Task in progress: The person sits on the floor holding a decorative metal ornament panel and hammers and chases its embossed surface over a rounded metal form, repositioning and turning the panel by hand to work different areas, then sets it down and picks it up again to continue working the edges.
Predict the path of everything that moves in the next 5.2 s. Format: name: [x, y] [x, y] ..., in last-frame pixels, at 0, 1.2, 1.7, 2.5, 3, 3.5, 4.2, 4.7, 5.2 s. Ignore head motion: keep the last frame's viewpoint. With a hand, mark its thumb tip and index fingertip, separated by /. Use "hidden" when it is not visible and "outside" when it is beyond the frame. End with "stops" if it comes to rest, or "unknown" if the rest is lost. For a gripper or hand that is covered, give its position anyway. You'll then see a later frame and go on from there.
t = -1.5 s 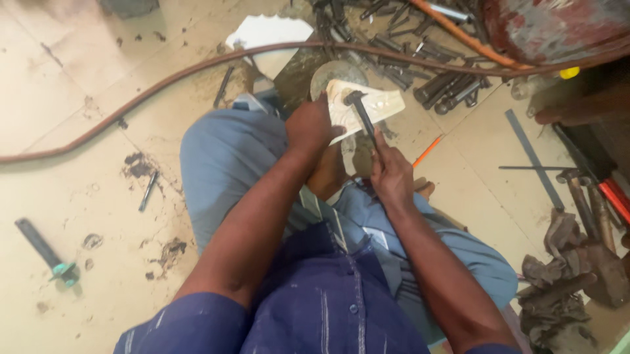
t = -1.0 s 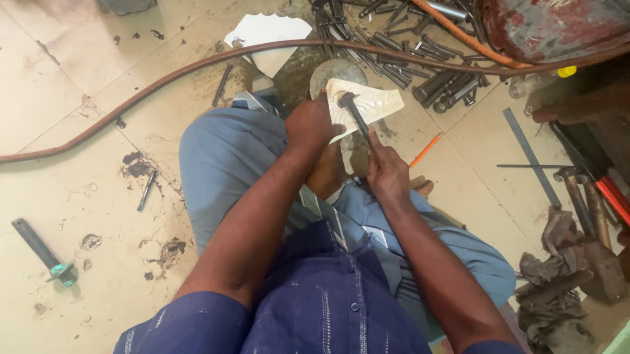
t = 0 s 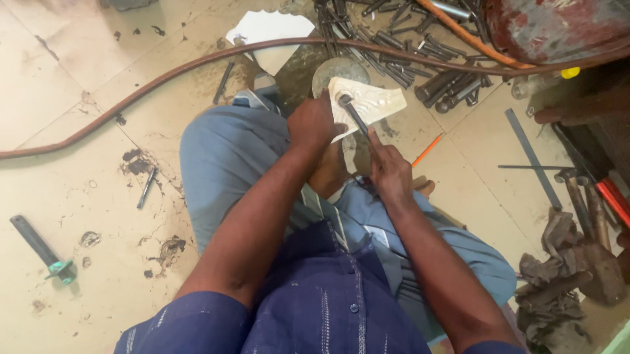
embossed triangular metal panel: [364, 104] [364, 103] [364, 103] [356, 100] [358, 106] [371, 193] [350, 248] [343, 253] [331, 230]
small dark-handled hammer: [359, 123] [362, 117] [364, 121] [503, 196] [484, 203] stops
left hand: [347, 128]/[327, 93] [347, 128]/[325, 87] [346, 130]/[324, 89] [350, 121]/[345, 97] [326, 136]/[331, 133] [356, 239]/[366, 224] [328, 251]/[345, 233] [324, 259]/[342, 242] [306, 229]/[313, 213]
right hand: [371, 146]/[370, 121] [371, 144]/[369, 118] [373, 149]/[371, 123] [504, 204]/[505, 187] [451, 179]/[459, 161] [450, 197]/[451, 181] [389, 223]/[379, 214] [372, 222]/[367, 218] [394, 226]/[386, 215]

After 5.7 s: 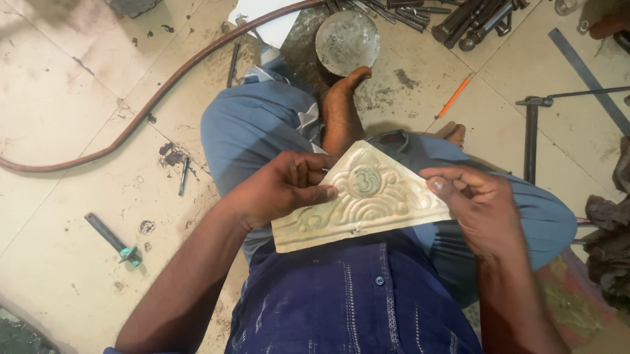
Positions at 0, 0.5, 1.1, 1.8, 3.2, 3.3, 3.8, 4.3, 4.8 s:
embossed triangular metal panel: [360, 200] [373, 210] [379, 207] [381, 203] [393, 133] [414, 131] [473, 153] [448, 154] [472, 142]
round black pitch block: [267, 187] [267, 187] [267, 187] [267, 187] [267, 187] [267, 187] [276, 192] [235, 158] [187, 92]
left hand: [336, 192]/[349, 176] [343, 211]/[362, 186] [343, 213]/[360, 190] [341, 211]/[356, 184] [369, 157]/[367, 119] [394, 183]/[392, 134] [276, 196]/[253, 168] [246, 169]/[224, 150] [176, 107]/[162, 98]
right hand: [433, 182]/[426, 172] [454, 188]/[455, 174] [475, 182]/[467, 164] [463, 198]/[461, 176] [406, 212]/[441, 135] [394, 201]/[426, 130] [455, 190]/[486, 146] [449, 182]/[484, 139] [465, 175]/[488, 140]

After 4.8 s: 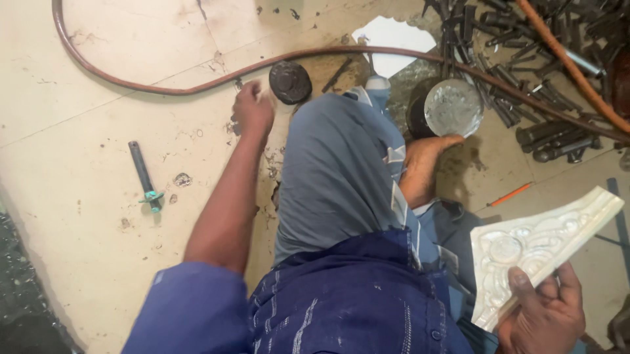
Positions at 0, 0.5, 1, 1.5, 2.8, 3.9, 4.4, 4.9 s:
embossed triangular metal panel: [532, 250] [532, 132] [448, 15] [353, 49] [294, 66] [312, 82] stops
round black pitch block: [289, 82] [289, 82] [289, 82] [289, 82] hidden [293, 105] stops
left hand: [265, 86]/[257, 71] [239, 262]/[216, 237] [219, 261]/[191, 240] [118, 207]/[114, 197] [295, 96]/[284, 85] [305, 101]/[284, 94] [302, 104]/[291, 100] [303, 99]/[289, 95]
right hand: [513, 276]/[546, 254] [541, 172]/[565, 141] [461, 21]/outside [370, 55]/[372, 32] [301, 105]/[295, 84] [344, 97]/[340, 85] [318, 162]/[313, 147] [328, 152]/[321, 125]

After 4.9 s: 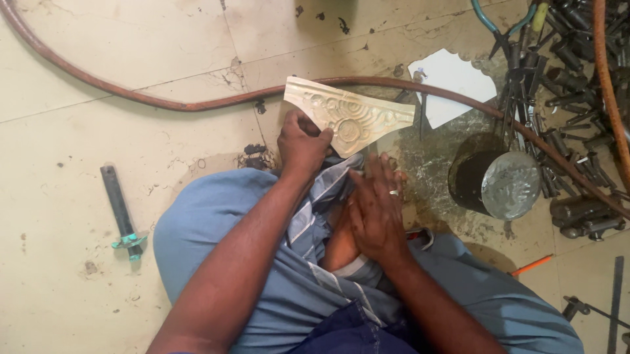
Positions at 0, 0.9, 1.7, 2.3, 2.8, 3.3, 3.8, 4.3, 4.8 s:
round black pitch block: [313, 129] [327, 125] hidden hidden hidden hidden hidden hidden hidden
cylindrical metal anvil block: [500, 184] [500, 184] [500, 184] [500, 184] [491, 178] [503, 217] [536, 258] stops
long brown rubber hose: [455, 96] [455, 96] [455, 96] [455, 96] [455, 96] [455, 96] [455, 96] [445, 107] [454, 124]
left hand: [331, 128]/[313, 119] [326, 196]/[326, 191] [361, 310]/[358, 291] [270, 163]/[248, 144] [260, 180]/[241, 157] [236, 148]/[233, 137] [227, 154]/[216, 144] [190, 182]/[176, 178] [182, 168]/[165, 167]
right hand: [355, 202]/[353, 171] [355, 242]/[363, 208] [383, 216]/[384, 192] [446, 195]/[471, 164] [452, 173]/[465, 146] [469, 200]/[484, 178] [518, 218]/[538, 196] [510, 186]/[520, 160] [526, 165]/[547, 139]

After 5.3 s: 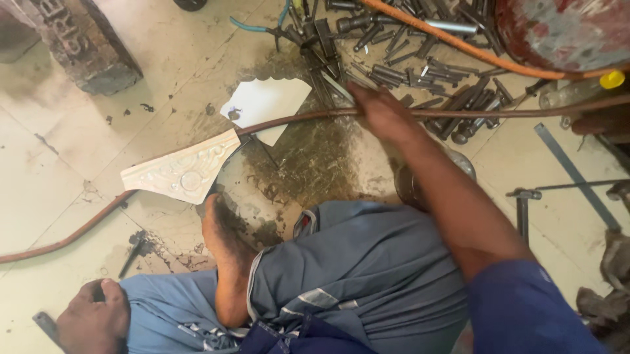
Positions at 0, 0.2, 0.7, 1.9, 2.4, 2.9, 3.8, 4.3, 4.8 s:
left hand: [109, 278]/[104, 283] [108, 279]/[106, 285] [103, 275]/[100, 281] [228, 232]/[209, 241] [225, 229]/[208, 236] [226, 225]/[207, 232] [230, 226]/[217, 230] [231, 226]/[220, 229] [238, 257]/[230, 236]
right hand: [364, 107]/[353, 86] [407, 98]/[401, 65] [348, 218]/[327, 202] [335, 199]/[324, 185] stops

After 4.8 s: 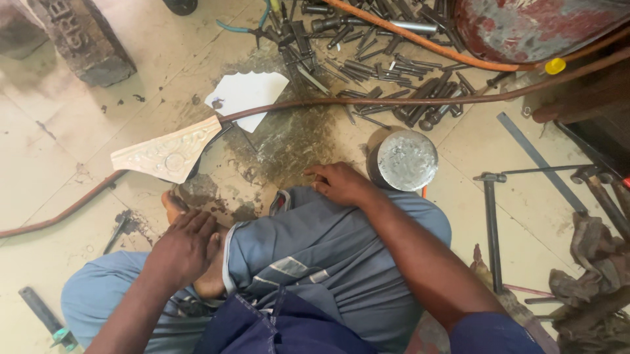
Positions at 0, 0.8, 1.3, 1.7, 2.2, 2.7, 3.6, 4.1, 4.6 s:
left hand: [217, 238]/[212, 219] [214, 213]/[203, 218] [219, 220]/[213, 217] [215, 228]/[214, 215] [204, 215]/[202, 210] [201, 214]/[199, 214] [209, 214]/[204, 214] [209, 213]/[203, 213] [211, 217]/[208, 213]

